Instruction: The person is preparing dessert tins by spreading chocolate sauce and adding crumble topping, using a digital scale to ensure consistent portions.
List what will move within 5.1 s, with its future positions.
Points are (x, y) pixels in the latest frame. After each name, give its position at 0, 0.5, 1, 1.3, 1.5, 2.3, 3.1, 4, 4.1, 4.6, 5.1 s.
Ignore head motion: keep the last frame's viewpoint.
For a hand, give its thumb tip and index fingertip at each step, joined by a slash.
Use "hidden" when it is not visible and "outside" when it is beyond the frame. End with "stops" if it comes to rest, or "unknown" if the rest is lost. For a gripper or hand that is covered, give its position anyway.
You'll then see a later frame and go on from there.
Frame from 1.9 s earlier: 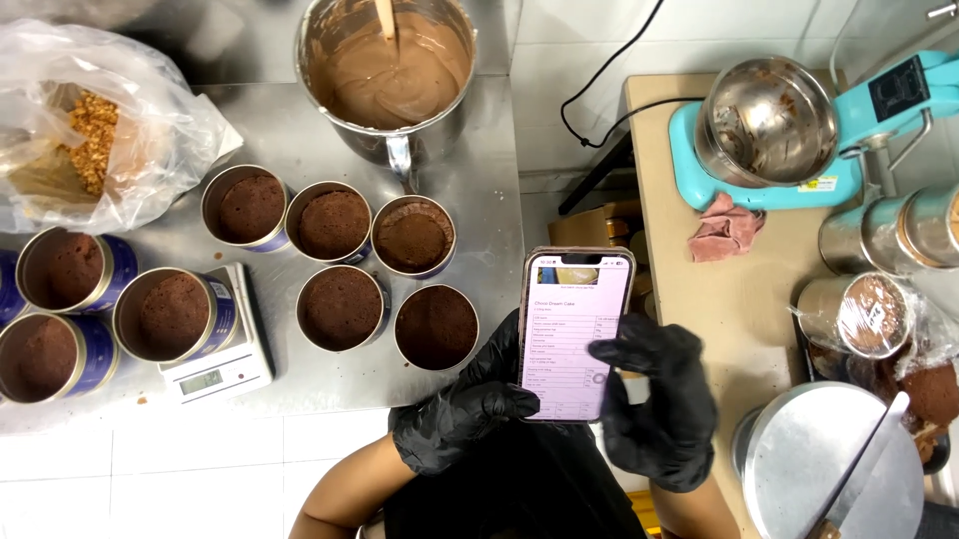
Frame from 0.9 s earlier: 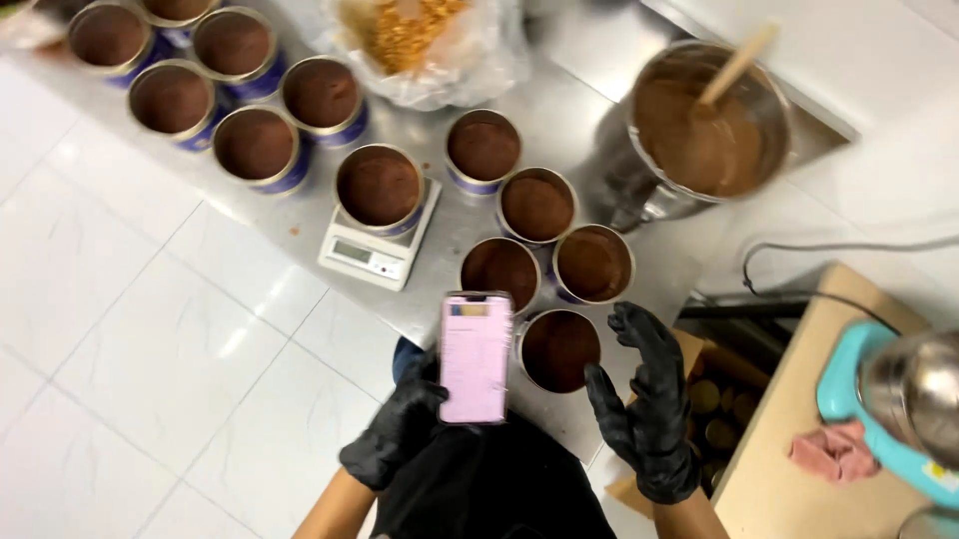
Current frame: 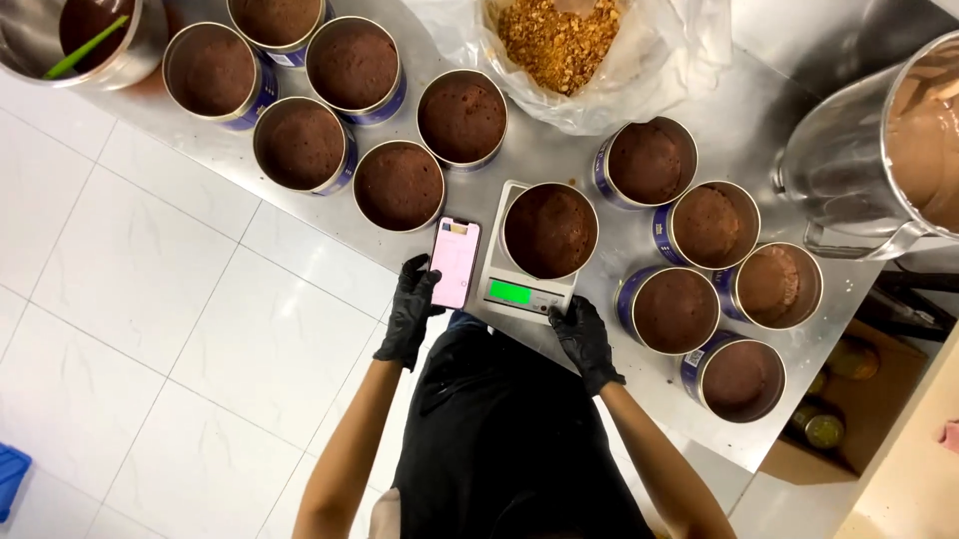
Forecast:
smartphone: (453, 264) (405, 209) stops
left hand: (437, 275)/(433, 259) (365, 311)/(360, 299) (366, 394)/(371, 396) (342, 352)/(345, 350) (337, 334)/(339, 331) (339, 336)/(344, 334) (344, 312)/(350, 311) (344, 314)/(350, 314) stops
right hand: (550, 310)/(560, 304) (564, 139)/(557, 141) (550, 88)/(553, 41) (564, 62)/(565, 43) (578, 12)/(570, 9) (571, 10)/(562, 8) (526, 218)/(519, 185) (532, 212)/(521, 185) (534, 226)/(516, 197) (508, 251)/(492, 229) (534, 165)/(523, 151)

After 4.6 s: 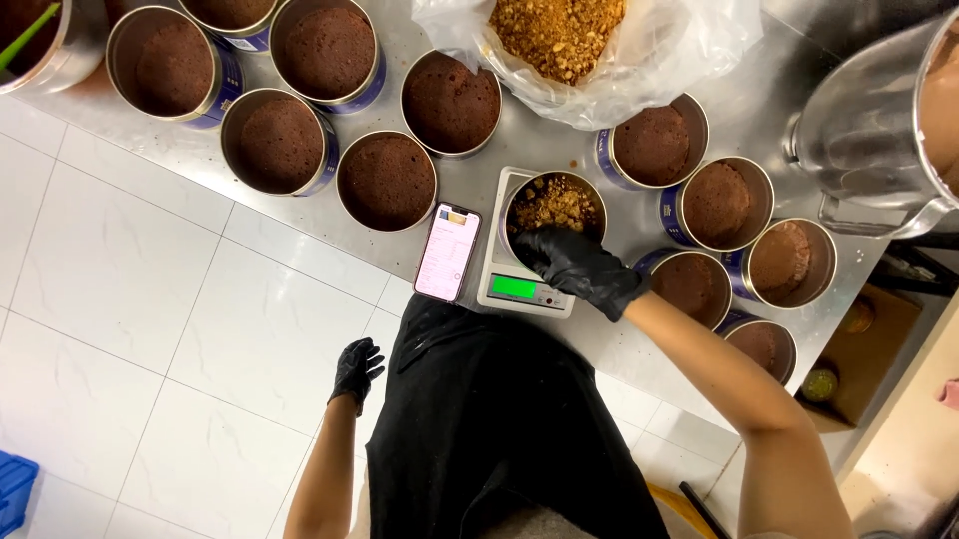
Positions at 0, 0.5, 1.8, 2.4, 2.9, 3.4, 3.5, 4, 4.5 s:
right hand: (543, 261)/(523, 238) (569, 172)/(556, 158) (604, 33)/(595, 22) (541, 244)/(534, 212) (551, 203)/(540, 187) (563, 229)/(537, 210) (561, 231)/(534, 212) (559, 222)/(536, 199) (554, 212)/(551, 187)

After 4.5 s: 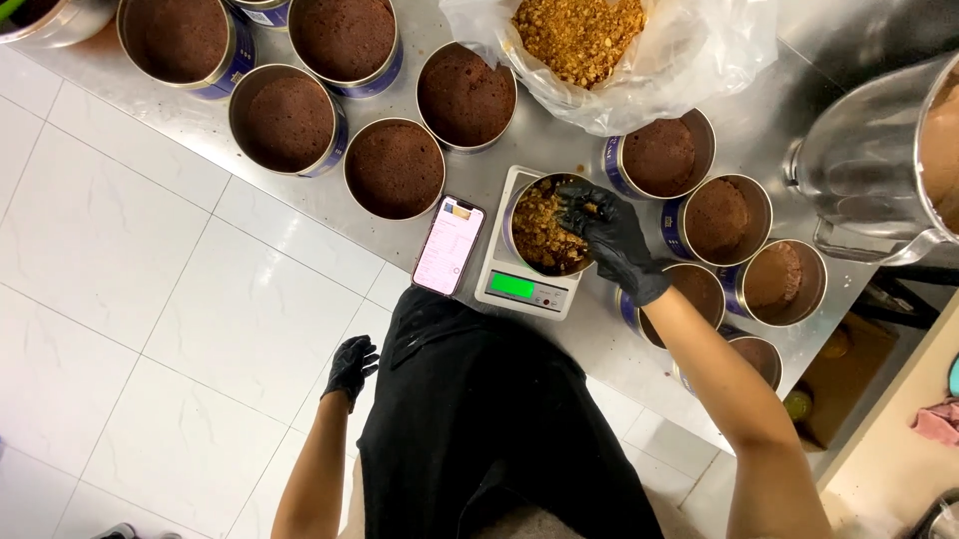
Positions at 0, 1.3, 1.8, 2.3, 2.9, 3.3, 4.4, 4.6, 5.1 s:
purple tin of chocolate cake: (554, 225) (554, 225) (554, 225) (554, 225) (554, 225) (554, 225) (554, 225) (554, 225) (591, 238)
left hand: (365, 339)/(370, 336) (365, 342)/(370, 338) (366, 351)/(370, 350) (364, 337)/(369, 333) (358, 335)/(362, 331) (356, 335)/(360, 332) (354, 334)/(359, 332) (347, 333)/(352, 329) (431, 268)/(440, 263)
right hand: (563, 217)/(562, 193) (630, 27)/outside (543, 251)/(536, 221) (550, 248)/(535, 220) (547, 272)/(550, 273) (566, 262)/(559, 256) (577, 251)/(580, 230) (593, 245)/(601, 220) (591, 262)/(590, 277)

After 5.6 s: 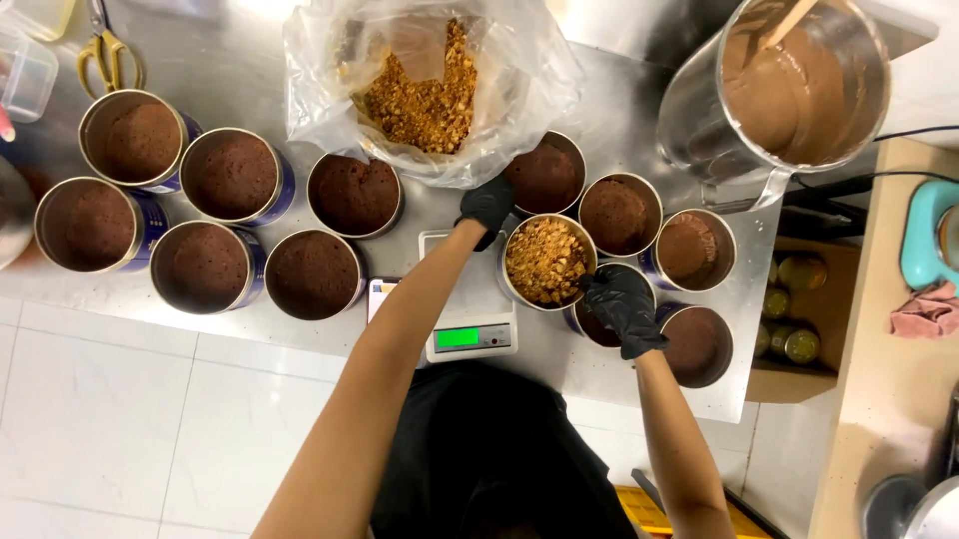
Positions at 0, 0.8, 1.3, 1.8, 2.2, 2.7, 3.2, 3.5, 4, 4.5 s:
purple tin of chocolate cake: (547, 260) (554, 176) (560, 160) stops
purple tin of chocolate cake: (542, 174) (477, 272) stops
clear plastic crumble bag: (430, 87) (430, 87) (434, 82) (480, 74) (483, 105) (481, 111) (469, 101) (463, 92) (465, 114) (465, 121)
steel bowl of crumble: (427, 90) (427, 90) (427, 90) (471, 81) (473, 123) (473, 130) stops
left hand: (513, 187)/(509, 180) (438, 270)/(434, 258) (384, 130)/(328, 126) (431, 135)/(431, 130) (439, 182)/(440, 194) (461, 190)/(452, 176) (440, 167)/(443, 160) (433, 130)/(436, 114) (448, 173)/(443, 166) (453, 229)/(449, 227)
right hand: (584, 280)/(593, 288) (584, 198)/(588, 212) (581, 211)/(563, 199) (533, 130)/(524, 131) (491, 178)/(500, 167) (526, 198)/(521, 172) (539, 143)/(529, 130) (533, 121)/(528, 109) (529, 135)/(514, 124) (473, 149)/(445, 126)

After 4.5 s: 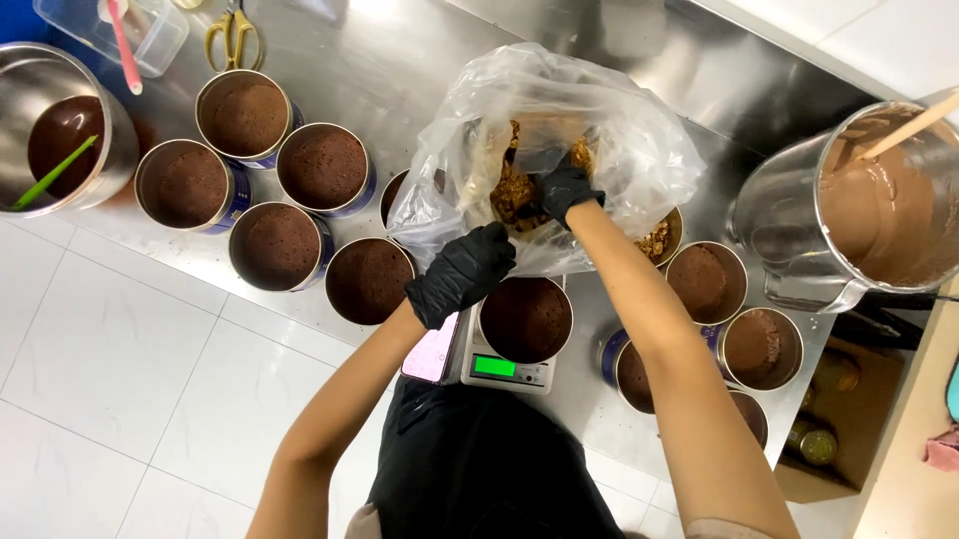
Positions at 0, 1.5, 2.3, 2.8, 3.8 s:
left hand: (509, 267)/(505, 264) (483, 232)/(498, 213) (444, 353)/(455, 331) (447, 401)/(454, 380) (426, 414)/(434, 389)
right hand: (540, 182)/(519, 154) (571, 132)/(560, 136) (551, 220)/(536, 232) (521, 312)/(511, 287) (548, 326)/(533, 312)

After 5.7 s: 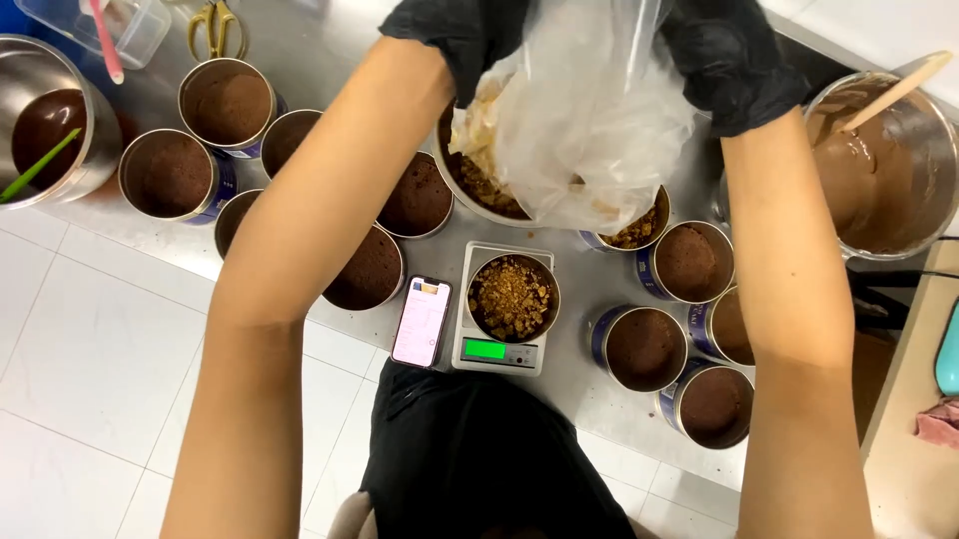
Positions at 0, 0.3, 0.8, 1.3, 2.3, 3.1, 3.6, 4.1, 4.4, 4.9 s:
clear plastic crumble bag: (581, 117) (592, 105) (640, 105) (612, 117) (563, 106) (435, 105) (651, 131) (614, 162) (536, 138) (529, 96)
left hand: (559, 6)/(549, 32) (497, 26)/outside (562, 51)/(562, 39) (550, 33)/(556, 29) (520, 3)/(538, 3) (415, 0)/outside outside (509, 11)/outside (473, 2)/(499, 8) (391, 11)/outside

